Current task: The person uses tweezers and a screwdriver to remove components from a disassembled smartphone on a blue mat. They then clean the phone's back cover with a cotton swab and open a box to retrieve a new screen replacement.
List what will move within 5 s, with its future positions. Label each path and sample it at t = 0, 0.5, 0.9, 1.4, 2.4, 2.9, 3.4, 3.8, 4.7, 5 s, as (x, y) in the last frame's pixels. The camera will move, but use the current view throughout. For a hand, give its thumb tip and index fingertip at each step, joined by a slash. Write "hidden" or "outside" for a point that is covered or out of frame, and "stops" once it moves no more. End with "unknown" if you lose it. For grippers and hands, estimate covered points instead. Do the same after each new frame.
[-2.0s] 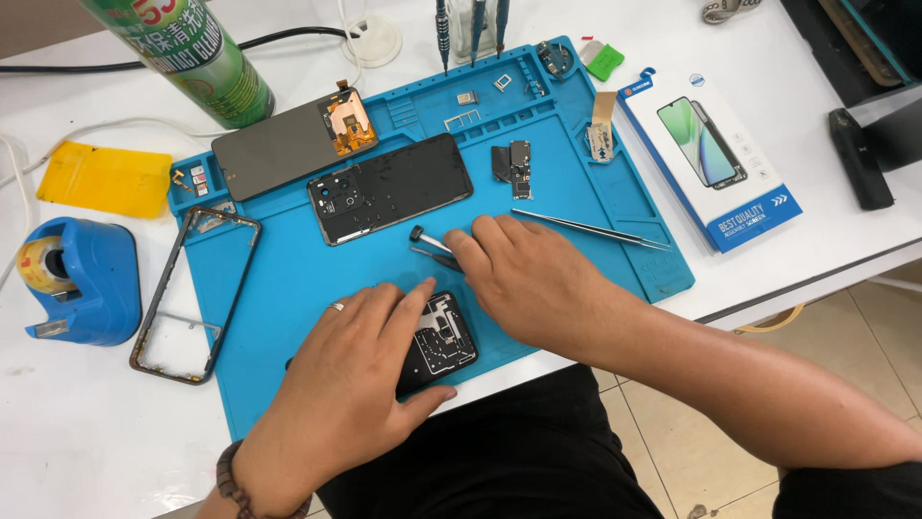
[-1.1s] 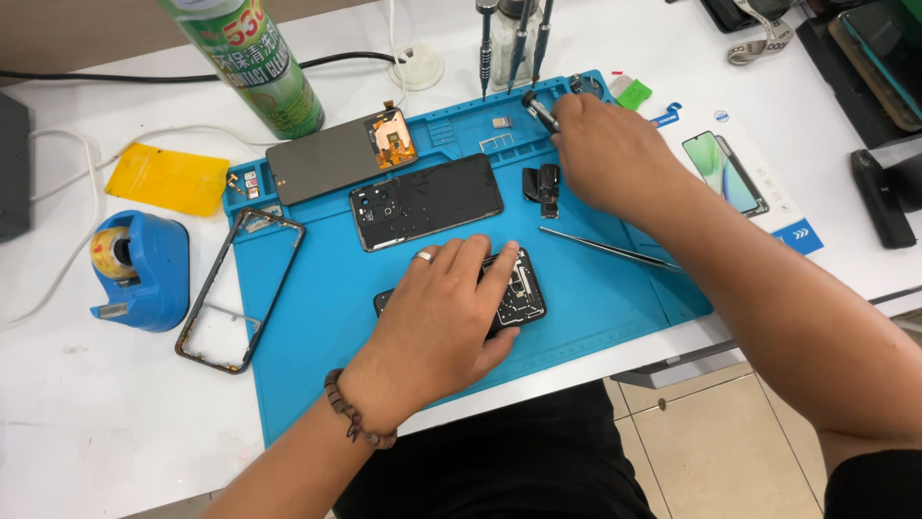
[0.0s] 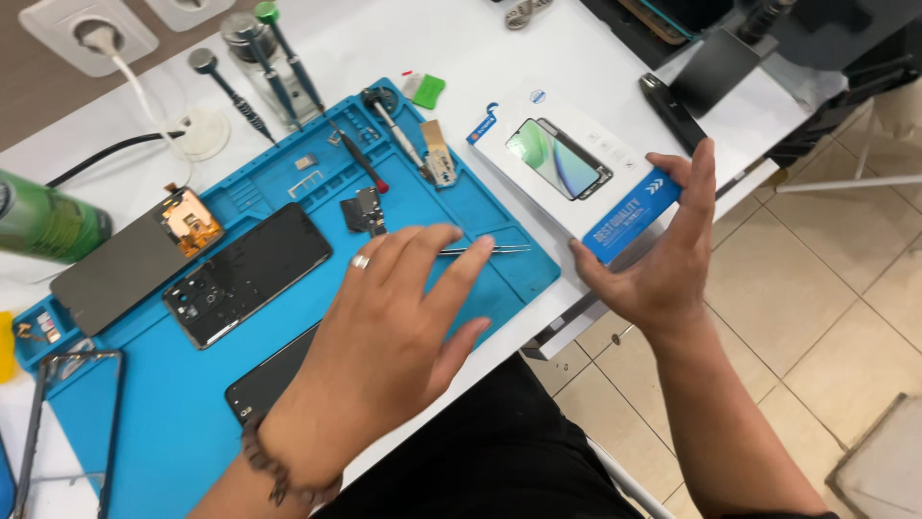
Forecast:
white and blue screen box: (572, 173) (646, 212) (648, 200) (642, 201) (614, 173) (561, 178) (577, 182) (583, 178) (582, 171) (580, 164)
black card with white label: hidden hidden hidden hidden (564, 186) (564, 186) (564, 186) (566, 186) (509, 24) (452, 31)
left hand: (484, 320)/(486, 245) (577, 257)/(663, 161) (586, 239)/(655, 153) (572, 249)/(645, 152) (566, 96)/(564, 60) (453, 86)/(392, 23) (550, 156)/(505, 140) (575, 182)/(508, 128) (496, 53)/outside (436, 44)/outside
right hand: (573, 237)/(703, 143) (599, 271)/(715, 212) (607, 271)/(678, 226) (602, 274)/(696, 226) (595, 271)/(660, 207) (579, 287)/(627, 205) (570, 280)/(623, 204) (570, 279)/(622, 205) (568, 279)/(638, 193) (570, 277)/(637, 193)

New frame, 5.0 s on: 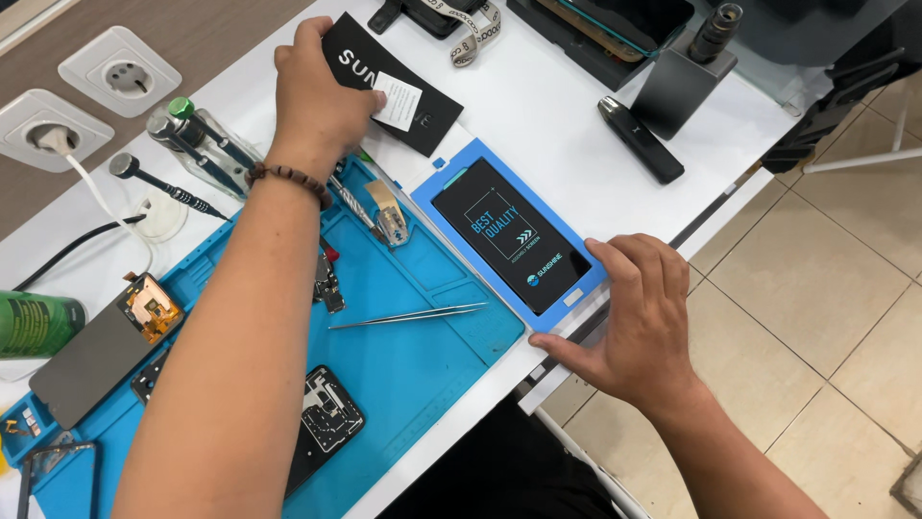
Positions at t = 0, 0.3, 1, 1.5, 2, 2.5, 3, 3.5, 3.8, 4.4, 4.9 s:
white and blue screen box: (507, 238) (508, 233) (521, 273) (526, 274) (522, 273) (523, 273) (483, 260) stops
new replacement phone screen: (510, 235) (510, 235) (510, 235) (510, 235) (514, 275) (503, 264) (514, 263) (394, 291) (433, 393) (383, 415) (409, 404)
black card with white label: (393, 87) (409, 109) (376, 110) stops
small blue sticker tape: hidden hidden hidden hidden hidden hidden hidden (403, 345) (366, 414) (340, 477) (348, 481)
left hand: (382, 98)/(330, 28) (398, 106)/(367, 57) (507, 287)/(413, 203) (521, 301)/(419, 191) (520, 301)/(426, 186) (520, 297)/(424, 191) (533, 283)/(514, 246) (400, 363)/(400, 337) (443, 490)/(419, 429) outside (404, 507)/(399, 502)
right hand: (532, 338)/(594, 245) (532, 337)/(593, 244) (468, 185)/(394, 167) (422, 191)/(393, 176) (414, 186)/(385, 175) (397, 174)/(373, 154) (406, 145)/(421, 144) (466, 380)/(474, 212) (443, 456)/(412, 285) (448, 465)/(342, 328) (456, 496)/(358, 326)

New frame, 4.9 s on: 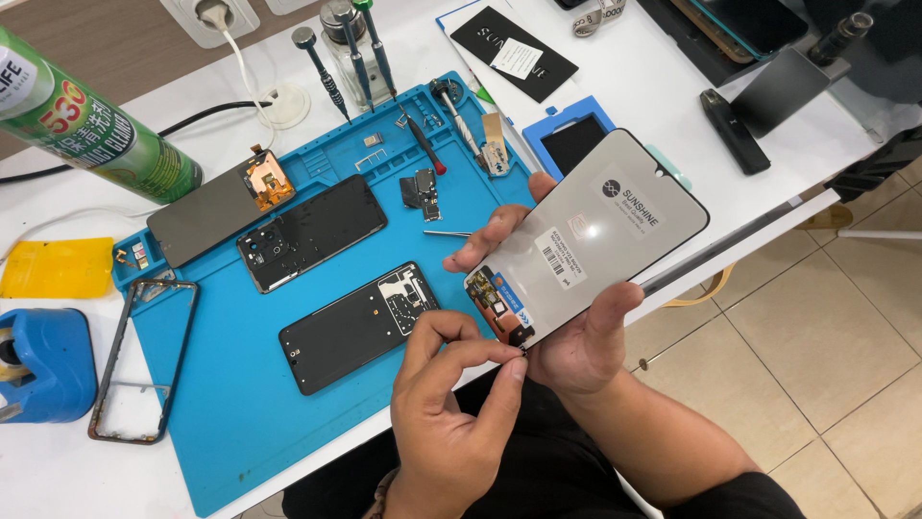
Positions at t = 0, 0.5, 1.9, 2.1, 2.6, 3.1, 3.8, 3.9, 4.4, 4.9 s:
new replacement phone screen: (588, 238) (577, 242) (416, 268) (416, 282) (417, 269) (413, 270) (403, 265) (404, 265) (393, 258) (390, 251)
small blue sticker tape: (511, 298) (504, 302) (483, 308) (484, 310) (474, 304) (466, 307) (454, 302) (455, 304) (435, 311) (453, 337)
left hand: (518, 358)/(517, 352) (514, 356)/(513, 353) (484, 332)/(438, 275) (488, 336)/(443, 280) (484, 330)/(449, 286) (480, 324)/(442, 276) (471, 321)/(424, 271) (474, 321)/(429, 273) (459, 313)/(417, 257) (458, 312)/(407, 255)
right hand: (633, 299)/(533, 184) (626, 297)/(517, 194) (501, 288)/(530, 275) (506, 287)/(538, 275) (499, 285)/(504, 269) (486, 298)/(497, 277) (475, 306)/(485, 279) (475, 301)/(479, 288) (466, 322)/(461, 324) (476, 337)/(467, 339)

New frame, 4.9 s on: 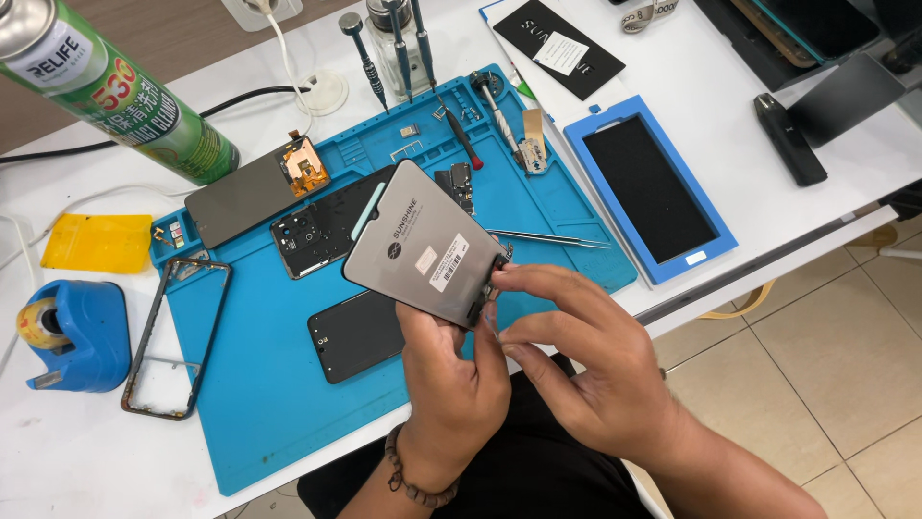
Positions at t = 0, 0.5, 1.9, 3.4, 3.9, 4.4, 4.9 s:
new replacement phone screen: (426, 245) (411, 242) (446, 271) (480, 287) (504, 305) (495, 304) (491, 304)
small blue sticker tape: (498, 339) (502, 344) (705, 208) stops
left hand: (494, 311)/(446, 250) (482, 305)/(430, 248) (476, 348)/(447, 263) (480, 374)/(455, 283) (504, 401)/(459, 318) (506, 401)/(456, 319) (502, 399)/(450, 319)
right hand: (514, 339)/(506, 340) (526, 334)/(520, 334) (766, 180)/(796, 156) (527, 296)/(513, 270) (558, 323)/(548, 295) (551, 318)/(538, 299) (546, 319)/(533, 298)

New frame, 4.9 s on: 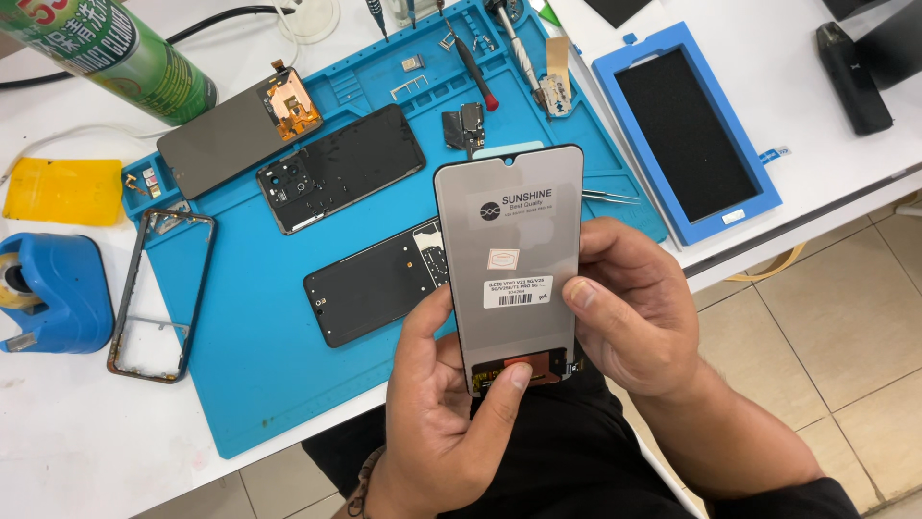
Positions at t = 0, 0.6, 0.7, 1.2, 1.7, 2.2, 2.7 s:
new replacement phone screen: (511, 267) (505, 266) (505, 266) (508, 266) (507, 267) (561, 204) (609, 180)
left hand: (523, 374)/(464, 284) (519, 372)/(460, 281) (519, 373)/(460, 281) (521, 373)/(454, 271) (516, 376)/(436, 267) (406, 362)/(314, 278) (364, 347)/(315, 267)
right hand: (575, 286)/(559, 260) (571, 283)/(552, 258) (571, 282)/(553, 258) (594, 274)/(521, 224) (582, 278)/(484, 264) (632, 234)/(511, 170) (673, 211)/(537, 153)

